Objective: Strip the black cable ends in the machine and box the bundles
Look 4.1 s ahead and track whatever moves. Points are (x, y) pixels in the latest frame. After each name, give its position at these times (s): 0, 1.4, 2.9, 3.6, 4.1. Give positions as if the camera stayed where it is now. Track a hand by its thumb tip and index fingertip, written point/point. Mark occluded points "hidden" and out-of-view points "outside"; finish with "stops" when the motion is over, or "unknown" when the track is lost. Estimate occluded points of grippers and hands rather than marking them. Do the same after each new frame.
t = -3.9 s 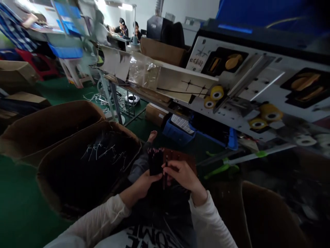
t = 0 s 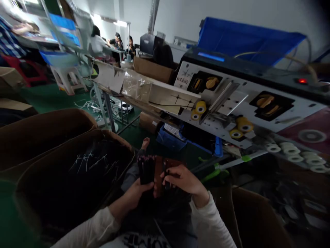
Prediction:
bundle of black cables: (147, 174) (152, 178) (151, 180) (198, 141) (202, 134)
left hand: (155, 184)/(156, 186) (160, 188)/(161, 187) (160, 191)/(160, 189) (188, 120)/(219, 118) (233, 102)/(245, 99)
right hand: (166, 176)/(161, 178) (161, 158)/(160, 148) (159, 170)/(161, 160) (198, 177)/(200, 163) (194, 154)/(206, 138)

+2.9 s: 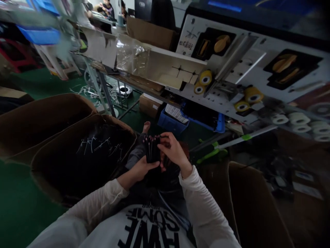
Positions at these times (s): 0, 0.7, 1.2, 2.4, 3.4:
bundle of black cables: (153, 154) (200, 109) (206, 101) (161, 89) (169, 126)
single black cable: hidden hidden hidden (169, 178) (184, 139)
left hand: (161, 163)/(161, 162) (191, 80)/(227, 79) (248, 52)/(266, 41) (188, 36)/(187, 35) (196, 90)/(194, 88)
right hand: (160, 145)/(161, 136) (199, 148)/(201, 136) (196, 124)/(210, 107) (191, 194)/(182, 191) (195, 98)/(193, 105)

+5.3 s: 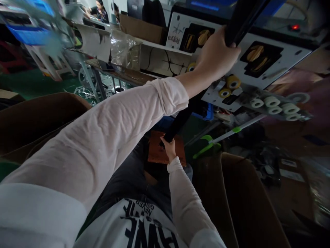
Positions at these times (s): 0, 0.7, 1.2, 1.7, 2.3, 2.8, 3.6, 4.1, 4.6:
bundle of black cables: (199, 96) (211, 108) (203, 100) (164, 102) (134, 114) (141, 170) (154, 128) (175, 99) (191, 101)
left hand: (231, 48)/(239, 38) (251, 76)/(250, 68) (222, 81)/(222, 79) (184, 86)/(187, 84) (129, 96)/(126, 96) unknown
right hand: (163, 137)/(164, 136) (170, 141)/(171, 139) (175, 140)/(174, 140) (175, 143)/(176, 142) (178, 141)/(178, 144) (179, 163)/(177, 167) (170, 121)/(175, 107) (145, 128)/(147, 128) (159, 138)/(159, 138)

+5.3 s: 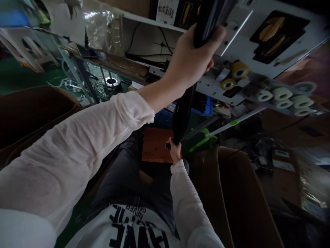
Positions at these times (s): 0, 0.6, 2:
bundle of black cables: (188, 93) (167, 97) (133, 186)
left hand: (226, 34)/(221, 42) (185, 58)/(187, 65) unknown
right hand: (170, 139)/(169, 141) (171, 141)/(172, 143) (172, 170)/(170, 177)

